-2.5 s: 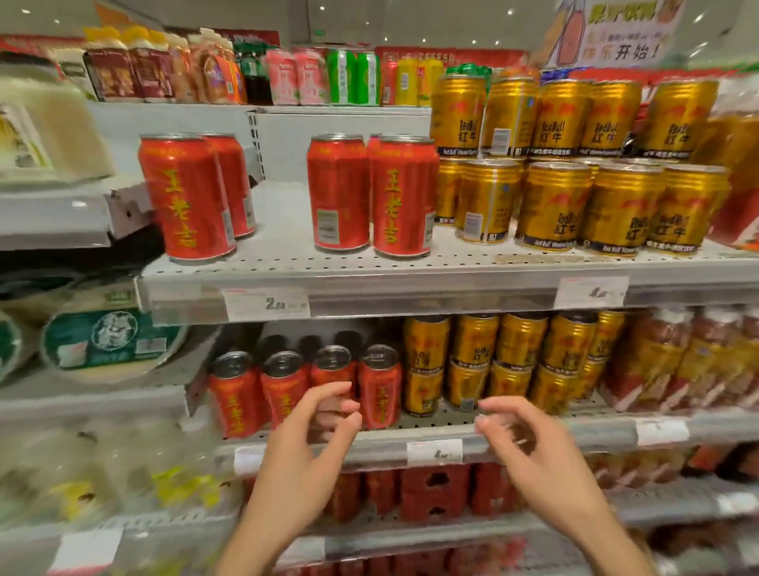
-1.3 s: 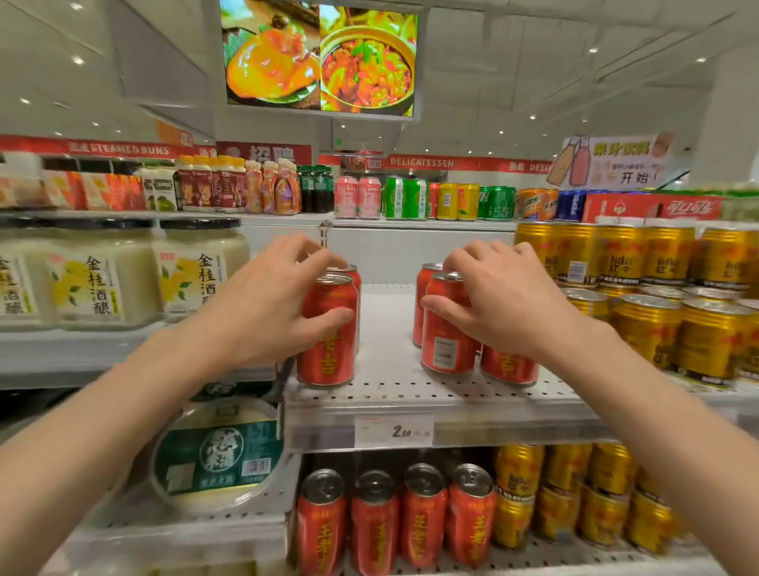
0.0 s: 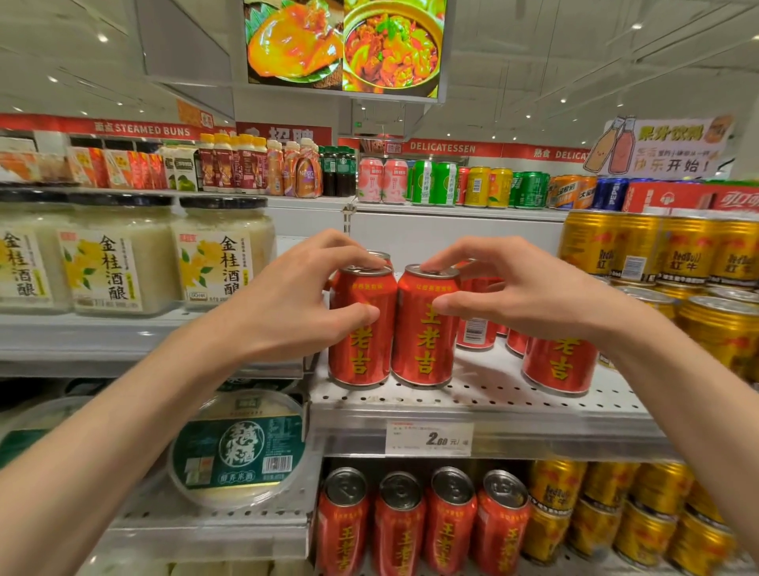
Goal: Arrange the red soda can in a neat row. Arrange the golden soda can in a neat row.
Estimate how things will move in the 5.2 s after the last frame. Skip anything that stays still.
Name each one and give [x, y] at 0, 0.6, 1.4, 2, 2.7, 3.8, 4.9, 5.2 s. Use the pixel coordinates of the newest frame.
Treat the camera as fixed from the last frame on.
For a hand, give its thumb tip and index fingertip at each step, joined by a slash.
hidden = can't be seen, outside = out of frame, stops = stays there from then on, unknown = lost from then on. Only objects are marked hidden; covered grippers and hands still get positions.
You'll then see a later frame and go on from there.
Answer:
red herbal tea can: [561, 350] [561, 350] [502, 330] [505, 331] [506, 332] [499, 331] stops
red herbal tea can: hidden hidden [563, 318] [563, 318] [576, 328] [563, 333] stops
red herbal tea can: [477, 311] [477, 311] [477, 311] [477, 311] [477, 311] [477, 311] [477, 266] [462, 262]
left hand: [382, 302]/[389, 261] [433, 299]/[420, 244] [465, 303]/[454, 267] [487, 307]/[463, 263] [529, 308]/[499, 273] [393, 249]/[379, 249] [438, 257]/[397, 254] [426, 259]/[399, 250]
right hand: [433, 301]/[419, 272] [495, 263]/[478, 235] [489, 297]/[486, 268] [557, 256]/[545, 237] [569, 273]/[585, 282] [493, 279]/[490, 277] [469, 260]/[470, 257] [455, 254]/[451, 246]

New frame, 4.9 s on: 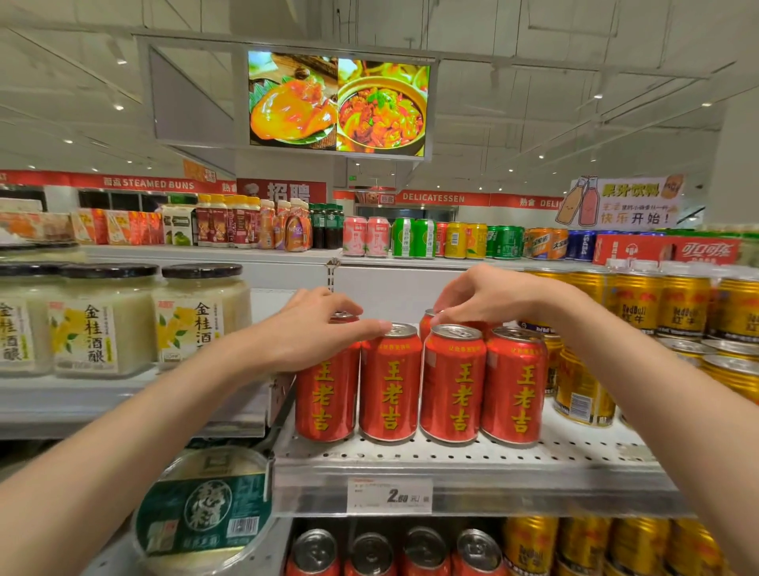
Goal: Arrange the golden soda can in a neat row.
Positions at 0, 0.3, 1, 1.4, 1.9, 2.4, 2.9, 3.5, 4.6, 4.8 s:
red herbal tea can: [436, 323] [423, 320] [396, 317] stops
red herbal tea can: [480, 322] [480, 322] [480, 322] [475, 320] [431, 324] [441, 322] stops
left hand: [391, 319]/[364, 312] [384, 319]/[366, 309] [388, 315]/[381, 307] [400, 316]/[395, 314] [399, 317]/[395, 316] [402, 316]/[397, 316] [414, 373]/[405, 323] [411, 371]/[404, 322] outside outside
right hand: [430, 317]/[434, 313] [417, 312]/[415, 304] [450, 285]/[446, 286] [467, 317]/[473, 312] [427, 314]/[435, 310] [447, 297]/[445, 302] [481, 374]/[469, 326] [503, 387]/[532, 310] outside outside

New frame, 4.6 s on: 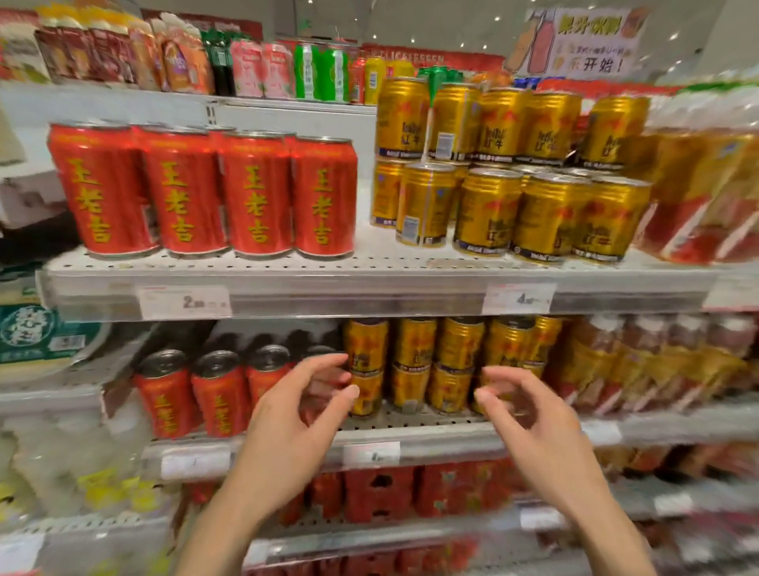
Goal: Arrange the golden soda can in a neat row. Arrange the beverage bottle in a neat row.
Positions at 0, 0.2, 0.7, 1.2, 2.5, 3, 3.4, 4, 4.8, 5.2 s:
gold Red Bull can: [487, 211] [487, 211] [487, 211] [486, 212] [492, 210] [499, 168] [430, 116] [429, 114] [426, 119] [424, 120]
gold Red Bull can: [549, 219] [549, 219] [549, 219] [549, 219] [549, 219] [549, 219] [549, 219] [549, 219] [531, 210] [472, 209]
left hand: [352, 393]/[352, 362] [422, 386]/[418, 359] [464, 287]/[461, 253] [455, 205]/[415, 144] [440, 218]/[395, 133] [398, 177]/[359, 133] [389, 194]/[354, 137] [393, 173]/[354, 110] [441, 201]/[401, 107] [438, 202]/[398, 112]
right hand: [480, 394]/[481, 375] [535, 386]/[531, 368] [582, 264]/[569, 249] [497, 186]/[497, 176] [484, 196]/[499, 175] [495, 145]/[506, 128] [428, 83]/[435, 65] [455, 82]/[448, 34] [513, 188]/[512, 156] [470, 187]/[458, 163]

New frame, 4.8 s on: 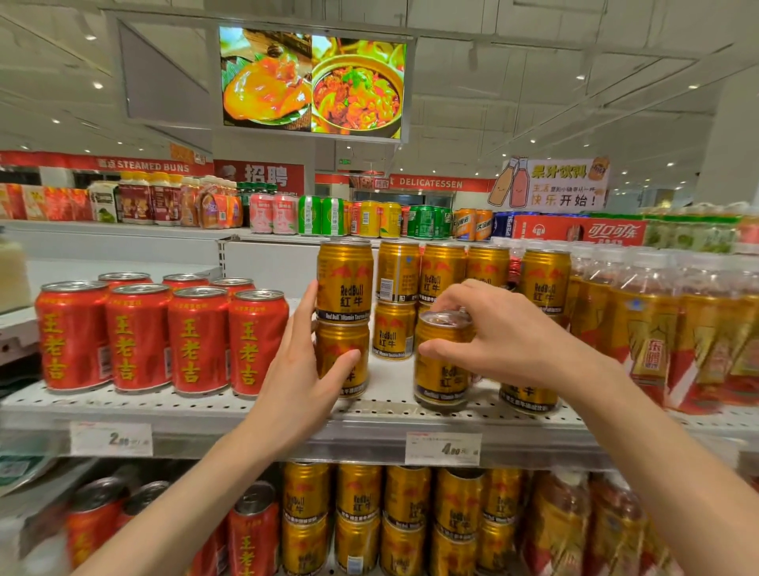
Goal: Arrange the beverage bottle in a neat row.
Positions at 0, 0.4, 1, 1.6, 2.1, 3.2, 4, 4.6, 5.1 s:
gold Red Bull can: [444, 361] [395, 355] [394, 356] stops
gold Red Bull can: [530, 386] [530, 386] [530, 386] [530, 386] [530, 386] [513, 367] [512, 367] [504, 358] [501, 358]
gold Red Bull can: hidden [456, 359] [456, 359] [463, 345] [452, 359] [454, 361] [454, 373] [454, 373] [453, 361]
gold Red Bull can: hidden hidden hidden hidden hidden hidden [534, 353] [553, 363] [548, 361]
left hand: [359, 350]/[320, 275] [356, 351]/[318, 278] [356, 355]/[325, 279] [410, 354]/[414, 318] [410, 353]/[410, 320] [473, 347]/[461, 320] [529, 356]/[511, 324] [525, 351]/[504, 321] [482, 357]/[467, 307]
right hand: [417, 344]/[427, 310] [386, 338]/[388, 311] [408, 323]/[405, 295] [451, 328]/[468, 321] [447, 333]/[461, 333] [498, 341]/[500, 328] [534, 328]/[542, 326] [561, 338]/[569, 334] [530, 348]/[525, 315]

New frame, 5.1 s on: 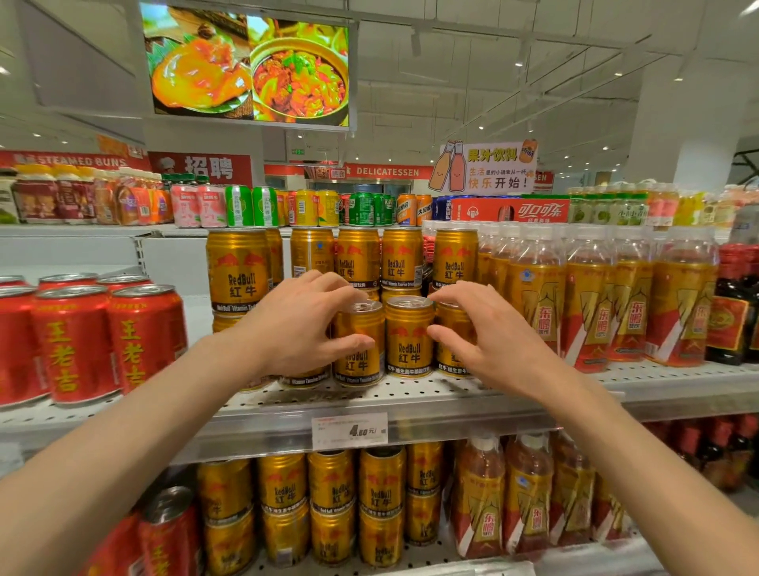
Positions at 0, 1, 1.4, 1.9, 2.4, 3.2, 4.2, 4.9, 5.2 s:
amber energy drink bottle: [534, 297] [534, 297] [534, 297] [534, 297] [534, 297] [534, 297] [541, 303] [554, 303] [581, 302]
left hand: [380, 337]/[373, 289] [373, 342]/[357, 301] [333, 389]/[330, 331] [356, 566]/[357, 515] [542, 541]/[528, 503] [587, 399]/[570, 360] [561, 322]/[520, 267] [576, 322]/[517, 261] [598, 312]/[578, 236]
right hand: [429, 324]/[428, 293] [422, 322]/[418, 294] [445, 385]/[453, 329] [496, 570]/[496, 547] [637, 530]/[623, 512] [673, 390]/[667, 373] [585, 333]/[628, 259] [594, 333]/[619, 266] [650, 316]/[648, 271]

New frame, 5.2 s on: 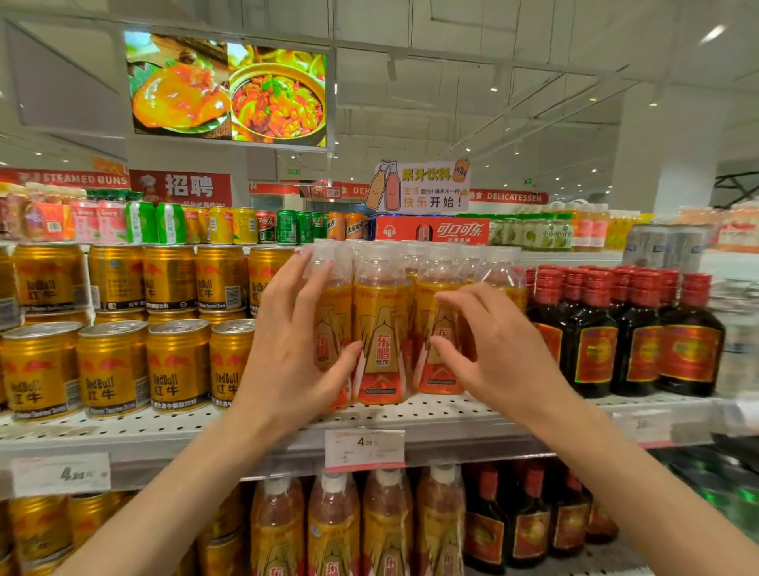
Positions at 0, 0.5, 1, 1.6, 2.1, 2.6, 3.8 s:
amber energy drink bottle: [441, 323] [436, 318] [428, 313] [432, 310] hidden hidden hidden
amber energy drink bottle: [504, 311] [504, 311] [504, 311] [491, 325] [443, 325] [435, 325] [435, 324]
left hand: [363, 340]/[326, 256] [399, 322]/[384, 237] [398, 320]/[386, 237] [390, 342]/[303, 258] [382, 351]/[296, 280] [378, 351]/[298, 281] [364, 355]/[303, 280]
right hand: [433, 345]/[439, 295] [432, 330]/[428, 250] [437, 319]/[430, 254] [470, 325]/[517, 252] [428, 323]/[467, 252] [426, 350]/[462, 288] [421, 368]/[471, 302]

